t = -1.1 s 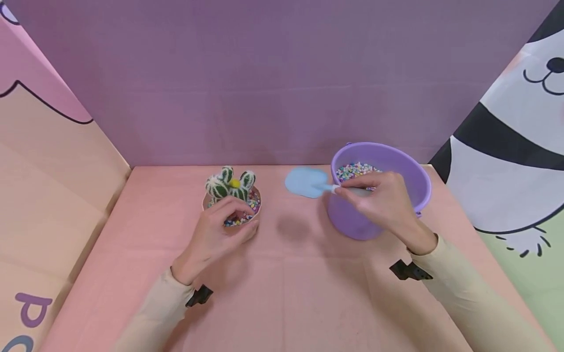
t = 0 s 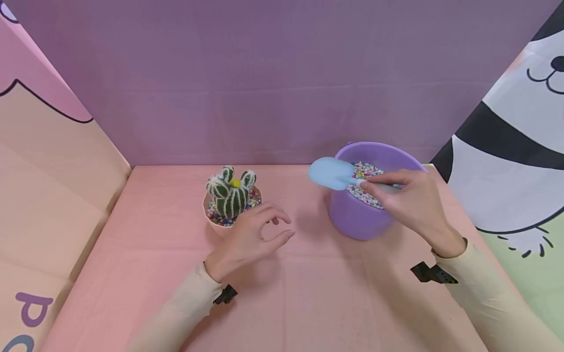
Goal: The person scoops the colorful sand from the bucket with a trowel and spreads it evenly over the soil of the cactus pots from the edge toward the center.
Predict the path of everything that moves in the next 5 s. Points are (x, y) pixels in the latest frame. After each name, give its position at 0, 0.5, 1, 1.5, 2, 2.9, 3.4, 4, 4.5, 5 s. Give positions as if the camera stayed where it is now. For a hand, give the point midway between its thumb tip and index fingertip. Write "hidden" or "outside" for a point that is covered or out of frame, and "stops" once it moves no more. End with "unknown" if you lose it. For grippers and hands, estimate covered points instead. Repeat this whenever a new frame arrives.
light blue trowel: (345, 178) (361, 176) (380, 181) (395, 187) (416, 193) (382, 188) (381, 184) (385, 180) stops
left hand: (301, 227) (317, 223) (328, 212) (351, 196) (358, 194) (359, 195) (359, 194) (359, 194) (359, 194) (352, 194)
right hand: (371, 183) (386, 181) (402, 186) (419, 190) (436, 192) (399, 189) (402, 188) (413, 187) stops

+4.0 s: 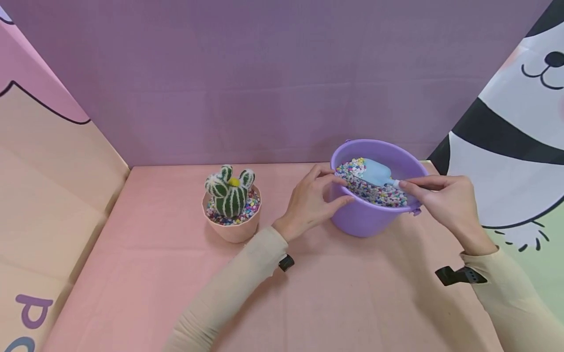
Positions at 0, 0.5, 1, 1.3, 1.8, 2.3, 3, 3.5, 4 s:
light blue trowel: (382, 177) (382, 176) (379, 176) (376, 177) (368, 179) (359, 184) (336, 198) (323, 200) (309, 204)
left hand: (357, 192) (357, 191) (351, 191) (343, 194) (336, 199) (325, 208) (309, 219) (290, 223) (260, 224)
right hand: (410, 184) (410, 184) (406, 184) (402, 185) (395, 186) (385, 190) (367, 201) (353, 203) (337, 207)

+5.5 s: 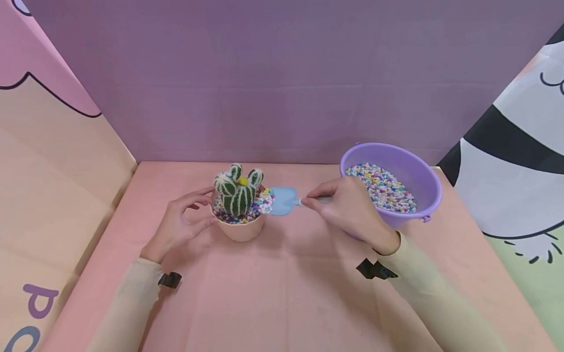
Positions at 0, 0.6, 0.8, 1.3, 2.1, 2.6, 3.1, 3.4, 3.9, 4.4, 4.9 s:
light blue trowel: (289, 201) (288, 200) (290, 200) (291, 198) (288, 193) (286, 188) (283, 187) (283, 186) (279, 186) (285, 184) (309, 176)
left hand: (229, 212) (233, 217) (235, 220) (235, 216) (236, 222) (232, 219) (232, 218) (232, 217) (233, 217) (232, 219) (234, 209)
right hand: (314, 201) (309, 198) (311, 198) (312, 197) (310, 195) (309, 192) (303, 193) (304, 191) (302, 192) (309, 191) (338, 183)

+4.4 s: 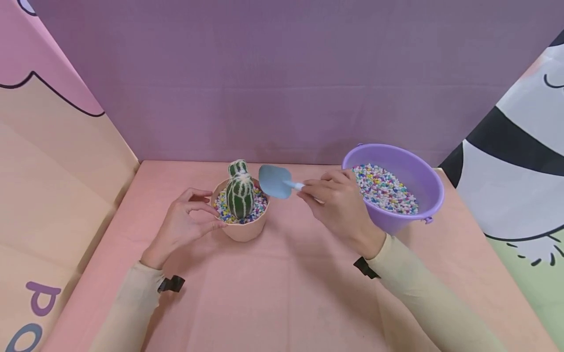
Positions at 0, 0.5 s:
light blue trowel: (286, 184) (310, 176)
right hand: (311, 191) (340, 184)

